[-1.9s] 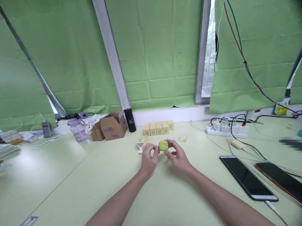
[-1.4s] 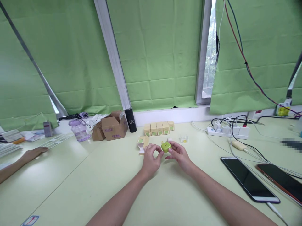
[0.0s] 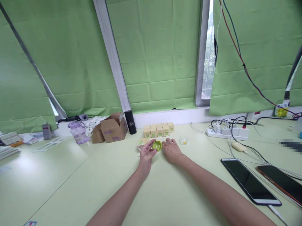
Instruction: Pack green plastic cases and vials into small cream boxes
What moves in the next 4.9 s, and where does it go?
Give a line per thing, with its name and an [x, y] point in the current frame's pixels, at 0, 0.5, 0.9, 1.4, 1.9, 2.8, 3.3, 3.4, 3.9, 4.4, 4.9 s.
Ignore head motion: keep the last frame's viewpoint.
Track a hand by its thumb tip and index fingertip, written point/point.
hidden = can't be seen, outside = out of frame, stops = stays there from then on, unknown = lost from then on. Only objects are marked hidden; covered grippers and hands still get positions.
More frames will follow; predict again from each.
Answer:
green plastic cap: [157, 146] [157, 146] [159, 147] [162, 149] [163, 149] [165, 152] stops
small yellowish loop clip: hidden hidden [165, 154] [171, 148] [170, 150] [167, 151] hidden hidden hidden hidden hidden
left hand: [157, 150]/[155, 141] [158, 150]/[154, 141] [160, 152]/[156, 143] [163, 154]/[160, 145] [163, 153]/[159, 145] [165, 157]/[165, 147] stops
right hand: [167, 151]/[162, 148] [168, 155]/[164, 155] [166, 154]/[164, 152] [172, 144]/[172, 150] [170, 149]/[171, 146] [171, 152]/[167, 151] [171, 152]/[168, 153] [171, 152]/[168, 153] [171, 153]/[168, 154] [171, 153]/[168, 155] [171, 154]/[166, 153]

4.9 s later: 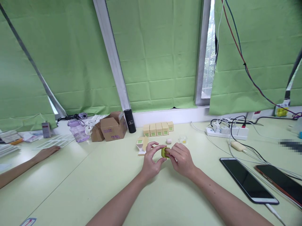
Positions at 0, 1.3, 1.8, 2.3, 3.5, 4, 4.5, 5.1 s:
left hand: [165, 157]/[165, 147] [161, 149]/[162, 150] [161, 149]/[162, 151] [161, 149]/[161, 152] [160, 149]/[160, 153] [155, 147]/[157, 148] [163, 155]/[164, 145] [163, 154]/[163, 146]
right hand: [170, 153]/[165, 152] [170, 154]/[165, 145] [170, 154]/[165, 145] [169, 154]/[165, 145] [168, 154]/[166, 145] [170, 154]/[166, 143] [170, 154]/[166, 146] [170, 154]/[163, 150]

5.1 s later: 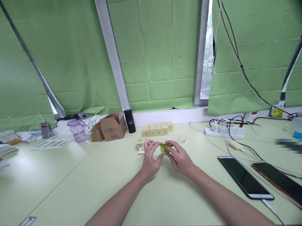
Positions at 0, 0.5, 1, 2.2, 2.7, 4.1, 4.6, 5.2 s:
green plastic cap: [165, 148] [164, 148] [164, 148] [165, 145] [165, 148] [156, 145] stops
small yellowish loop clip: hidden hidden hidden [165, 152] [163, 150] [156, 146] [156, 146] hidden
left hand: [163, 153]/[163, 144] [163, 152]/[163, 144] [163, 152]/[163, 144] [159, 148]/[161, 145] [162, 153]/[164, 143] [159, 150]/[154, 141] stops
right hand: [169, 153]/[163, 149] [169, 153]/[164, 149] [170, 152]/[163, 150] [170, 150]/[166, 144] [169, 149]/[165, 146] [170, 142]/[167, 136] [169, 139]/[167, 137] [173, 142]/[170, 141]

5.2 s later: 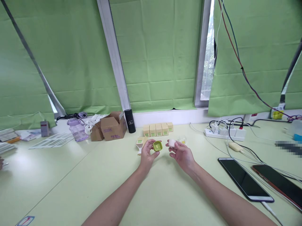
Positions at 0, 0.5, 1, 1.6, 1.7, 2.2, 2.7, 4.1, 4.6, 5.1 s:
small white insert: [171, 143] [170, 146] [170, 146] [167, 146] [166, 146] [165, 147] [166, 148] [164, 149] stops
left hand: [161, 152]/[156, 143] [161, 152]/[156, 143] [160, 152]/[156, 144] [162, 152]/[159, 143] [162, 153]/[160, 143] [163, 155]/[162, 144] [164, 155]/[162, 144] [160, 147]/[164, 152] [162, 147]/[165, 142] [164, 147]/[165, 142]
right hand: [174, 143]/[170, 142] [168, 149]/[168, 142] [168, 148]/[168, 143] [166, 146]/[166, 146] [165, 146]/[165, 147] [165, 147]/[164, 148] [165, 147]/[164, 152] [165, 153]/[162, 144] [167, 152]/[162, 145] [167, 151]/[161, 145]

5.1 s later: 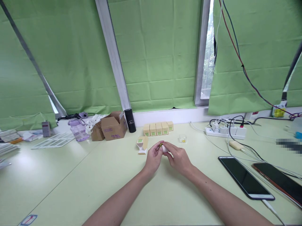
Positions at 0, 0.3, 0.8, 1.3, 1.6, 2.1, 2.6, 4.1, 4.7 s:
left hand: [164, 146]/[165, 141] [164, 146]/[164, 141] [164, 147]/[164, 140] [167, 148]/[165, 142] [166, 148]/[165, 142] [166, 148]/[165, 142] [166, 148]/[164, 141] [158, 151]/[164, 144] [161, 147]/[159, 141]
right hand: [167, 150]/[161, 144] [167, 151]/[160, 143] [167, 151]/[161, 144] [168, 151]/[161, 145] [168, 151]/[161, 145] [168, 151]/[161, 146] [167, 151]/[161, 144] [166, 144]/[165, 144] [177, 141]/[175, 140]

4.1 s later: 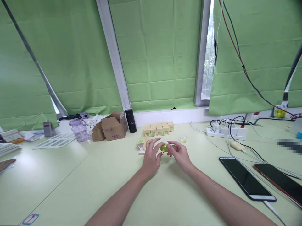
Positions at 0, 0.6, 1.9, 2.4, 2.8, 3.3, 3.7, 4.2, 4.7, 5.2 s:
green plastic cap: [164, 148] [162, 144] [157, 141] [157, 140] [157, 141] [158, 141] [159, 142] [161, 143] [162, 145] [163, 146]
clear plastic case with yellow spot: [183, 139] [182, 141] [174, 142] [171, 144] [166, 149] [164, 150] stops
left hand: [159, 151]/[165, 145] [162, 148]/[159, 141] [155, 140]/[158, 142] [154, 140]/[156, 141] [156, 141]/[158, 141] [157, 142]/[158, 142] [158, 144]/[160, 144] [161, 144]/[162, 144] stops
right hand: [167, 144]/[166, 144] [178, 142]/[176, 140] [175, 139]/[177, 138] [173, 141]/[171, 141] [167, 151]/[167, 143] [165, 153]/[167, 142] [165, 153]/[166, 142] [165, 153]/[166, 142] [163, 154]/[166, 143] [162, 156]/[164, 143]

